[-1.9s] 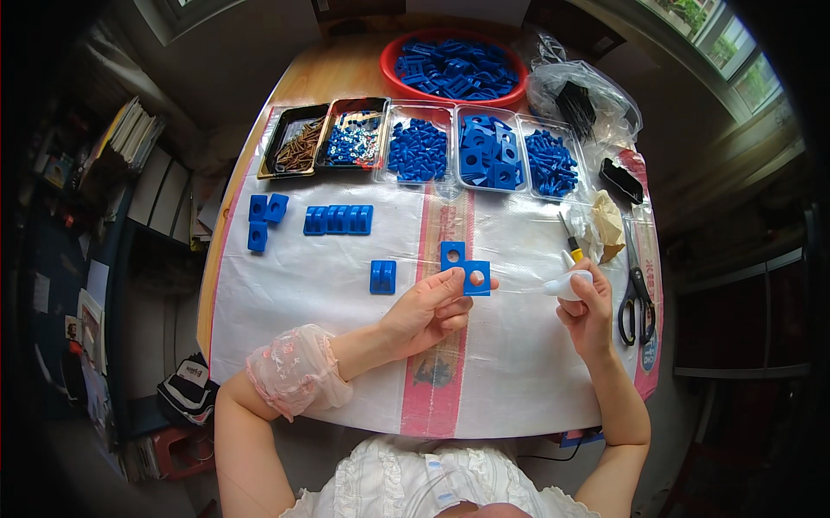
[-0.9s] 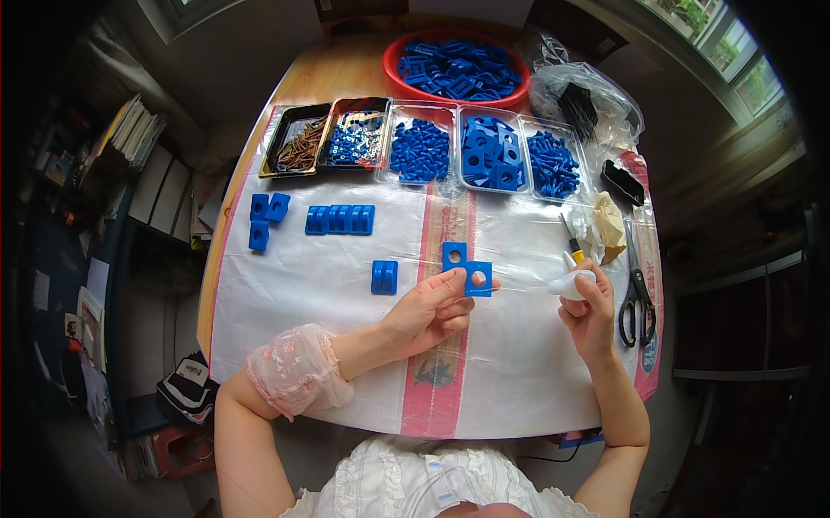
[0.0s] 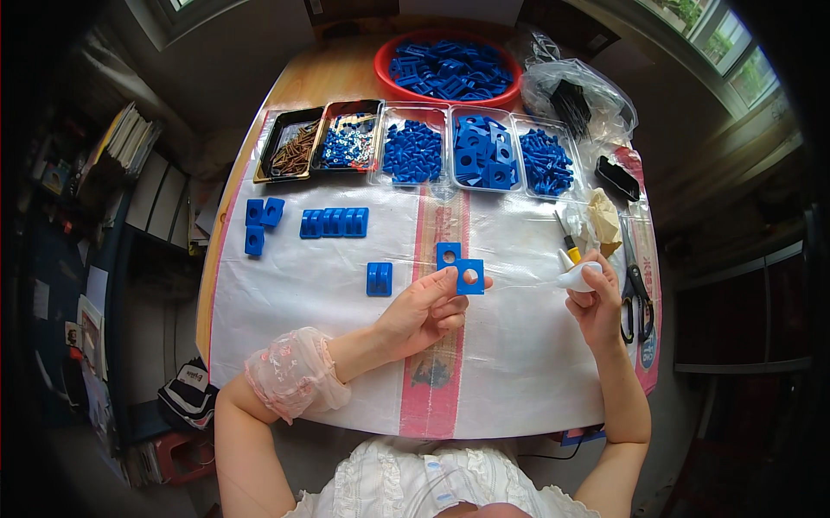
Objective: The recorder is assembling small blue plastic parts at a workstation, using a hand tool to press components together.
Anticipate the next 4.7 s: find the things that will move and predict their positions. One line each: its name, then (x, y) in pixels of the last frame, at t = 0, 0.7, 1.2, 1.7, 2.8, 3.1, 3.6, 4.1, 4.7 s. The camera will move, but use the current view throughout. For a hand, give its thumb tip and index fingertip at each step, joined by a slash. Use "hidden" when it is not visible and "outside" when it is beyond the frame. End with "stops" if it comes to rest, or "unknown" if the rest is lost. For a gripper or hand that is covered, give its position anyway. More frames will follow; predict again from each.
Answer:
small translucent white glue bottle: (578, 277) (578, 277) (578, 278) (578, 277) (612, 238) (613, 230) (577, 216) (539, 229) (535, 227)
right hand: (587, 267)/(590, 274) (586, 267)/(588, 274) (585, 268)/(589, 274) (586, 267)/(590, 274) (609, 245)/(611, 237) (605, 237)/(610, 228) (563, 222)/(567, 214) (530, 234)/(550, 228) (530, 233)/(548, 227)

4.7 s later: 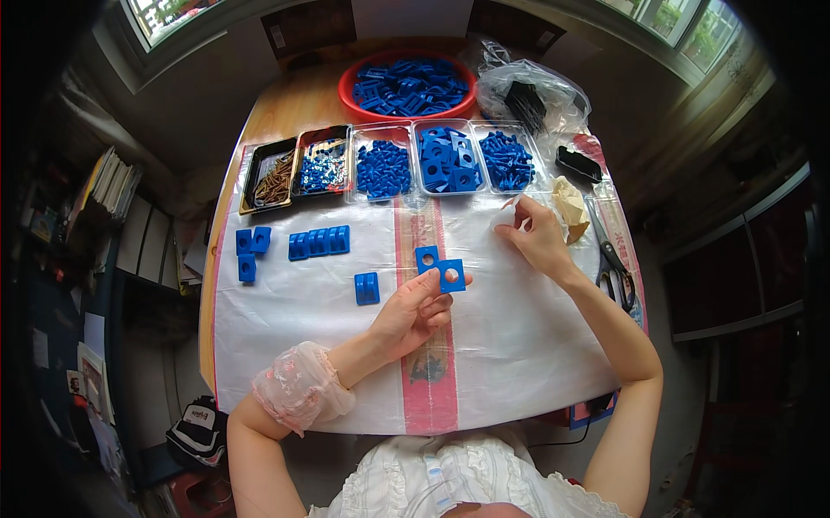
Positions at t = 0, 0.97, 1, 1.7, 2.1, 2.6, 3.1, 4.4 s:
blue square plate with round hole: (451, 276) (452, 278) (453, 277) (453, 275) (454, 275) (457, 273) (489, 262) (459, 297)
left hand: (433, 268)/(455, 278) (435, 269)/(456, 278) (435, 269)/(456, 277) (433, 269)/(453, 272) (434, 270)/(456, 273) (438, 272)/(458, 277) (447, 274)/(467, 289) (440, 292)/(477, 297)
right hand: (501, 228)/(517, 220) (500, 292)/(512, 242) (496, 298)/(506, 244) (455, 299)/(437, 246) (456, 299)/(438, 251) (457, 298)/(441, 252) (503, 275)/(492, 244) (469, 316)/(467, 282)

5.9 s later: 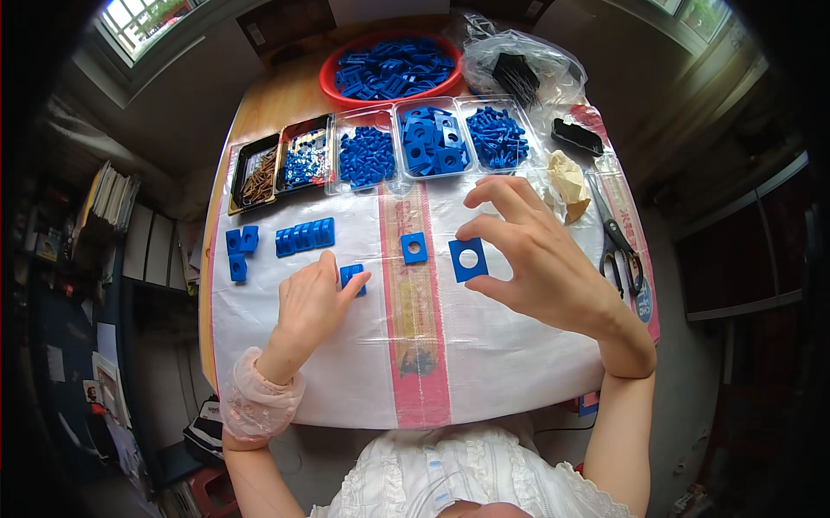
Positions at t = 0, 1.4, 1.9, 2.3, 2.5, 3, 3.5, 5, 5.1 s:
blue square plate with round hole: (468, 259) (435, 277) (428, 283) stops
blue ribbed plastic block: (353, 280) (422, 281) (420, 288) stops
left hand: (362, 279)/(332, 282) (411, 273)/(436, 275) (414, 283)/(439, 279) stops
right hand: (478, 274)/(474, 241) (453, 293)/(438, 258) (445, 298)/(429, 264) (446, 299)/(428, 264) unknown

